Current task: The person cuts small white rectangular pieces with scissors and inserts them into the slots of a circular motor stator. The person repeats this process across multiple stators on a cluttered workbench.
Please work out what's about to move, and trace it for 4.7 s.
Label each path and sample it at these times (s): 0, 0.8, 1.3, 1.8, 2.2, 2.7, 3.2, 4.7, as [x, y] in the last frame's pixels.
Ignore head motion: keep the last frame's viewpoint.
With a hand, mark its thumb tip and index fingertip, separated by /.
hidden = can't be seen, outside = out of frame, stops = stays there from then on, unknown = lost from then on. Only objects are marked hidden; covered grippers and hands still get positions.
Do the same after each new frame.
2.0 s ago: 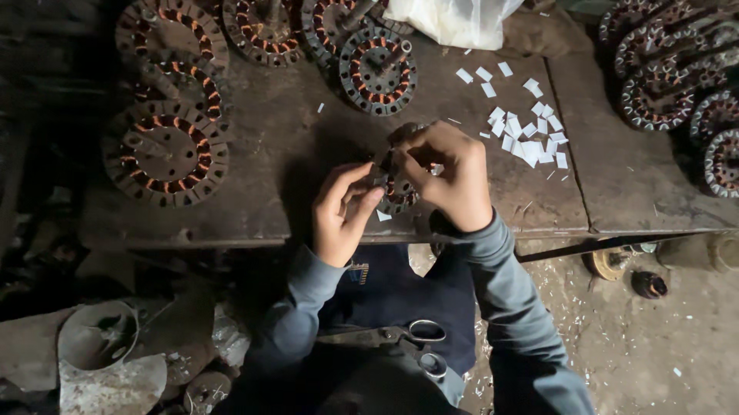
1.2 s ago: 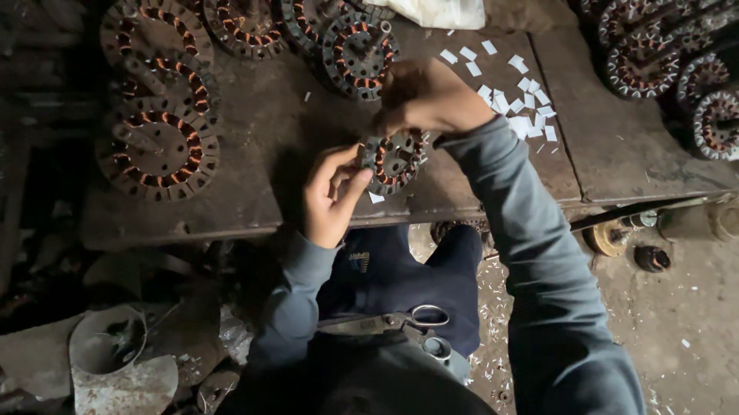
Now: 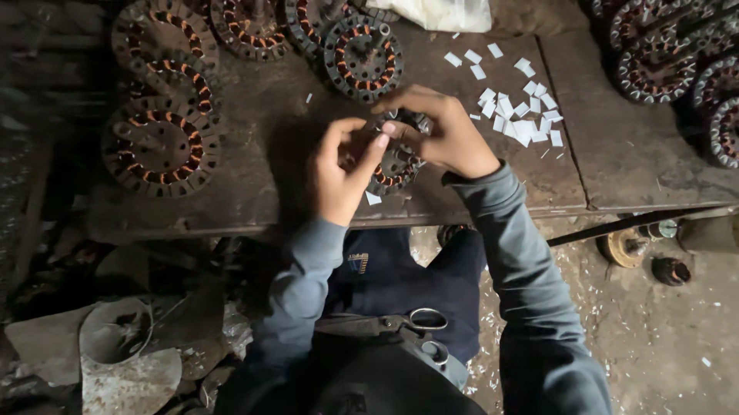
copper-wound stator with white slot liners: [394, 151] [391, 139] [389, 151] [374, 157] stops
large metal scissors: [391, 323] [391, 323] [383, 333] [404, 350] [478, 340] [495, 352] [504, 354] [403, 300]
left hand: [380, 143]/[363, 129] [382, 127]/[372, 112] [384, 118]/[374, 118] [451, 166]/[443, 141] [544, 131]/[551, 125] [485, 116]/[495, 108] [480, 121]/[491, 112] [428, 215]/[430, 208]
right hand: [383, 130]/[378, 108] [431, 182]/[441, 153] [418, 362]/[416, 339] [433, 369]/[424, 345] [452, 365]/[483, 361] [465, 361]/[482, 359] [478, 346]/[476, 354] [377, 315]/[387, 312]

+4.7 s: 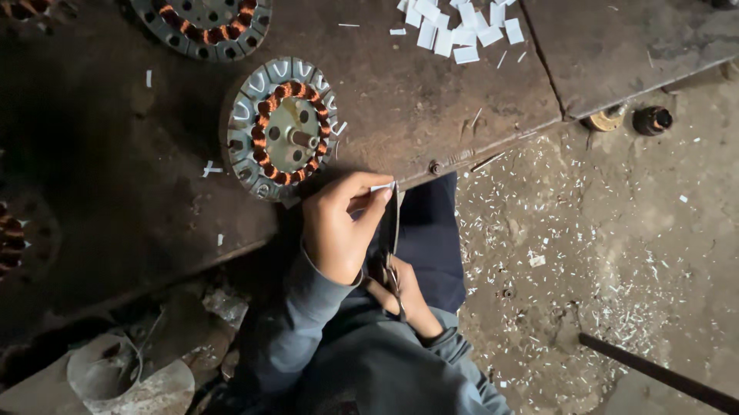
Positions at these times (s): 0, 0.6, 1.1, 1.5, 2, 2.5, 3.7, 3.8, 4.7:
copper-wound stator with white slot liners: [283, 128] [283, 128] [283, 128] [283, 128] [283, 128] [283, 128] [266, 128] [277, 127] [251, 138]
large metal scissors: [390, 261] [393, 268] [391, 266] [404, 276] [387, 297] stops
small white paper piece: [382, 187] [384, 199] [385, 200] [385, 231] [406, 275] [363, 256] hidden hidden [322, 267]
left hand: [386, 191]/[387, 178] [388, 201]/[387, 190] [388, 203]/[388, 194] [379, 236]/[375, 229] [399, 285]/[402, 267] [360, 267]/[352, 272] [234, 175]/[215, 150] [235, 177]/[217, 150] [217, 194]/[191, 167]
right hand: [366, 283]/[376, 278] [362, 285]/[379, 282] [365, 273]/[377, 279] [387, 294]/[404, 289] [430, 288]/[429, 274] [370, 264]/[369, 258] [221, 173]/[196, 153] [226, 161]/[207, 144] [303, 184]/[290, 173]

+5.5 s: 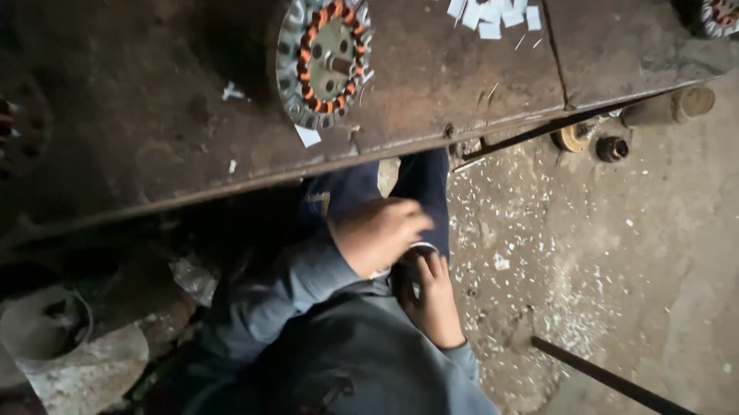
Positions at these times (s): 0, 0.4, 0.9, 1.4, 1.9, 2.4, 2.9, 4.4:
large metal scissors: [410, 256] [382, 260] [401, 284] [428, 264] [392, 216] [391, 210] [393, 213] [384, 238]
small white paper piece: hidden hidden [460, 72] [399, 132] [400, 159] [406, 153] [410, 160] [304, 22]
left hand: [415, 229]/[421, 218] outside [448, 134]/[457, 90] [398, 140]/[399, 125] [396, 165]/[400, 150] [396, 158]/[400, 147] [407, 161]/[406, 152] [281, 75]/[260, 45]
right hand: [408, 281]/[412, 255] [420, 296]/[416, 257] [428, 327]/[421, 297] [403, 295]/[405, 285] [362, 244]/[372, 219] [364, 224]/[371, 204] [370, 234]/[376, 224] [321, 45]/[316, 23]

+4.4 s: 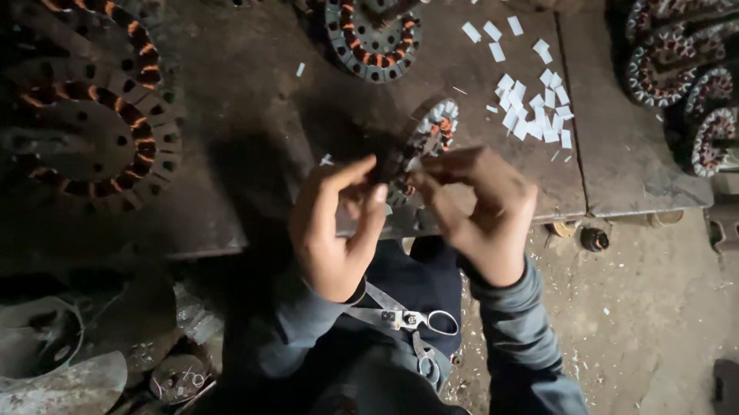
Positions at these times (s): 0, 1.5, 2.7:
copper-wound stator with white slot liners: [421, 150] [428, 178] [400, 156]
large metal scissors: [408, 319] [408, 319] [422, 360]
left hand: [381, 199]/[372, 175] [438, 175]/[415, 153] [526, 197]/[534, 194]
right hand: [422, 184]/[425, 171] [442, 322]/[453, 300] [428, 409]/[429, 396]

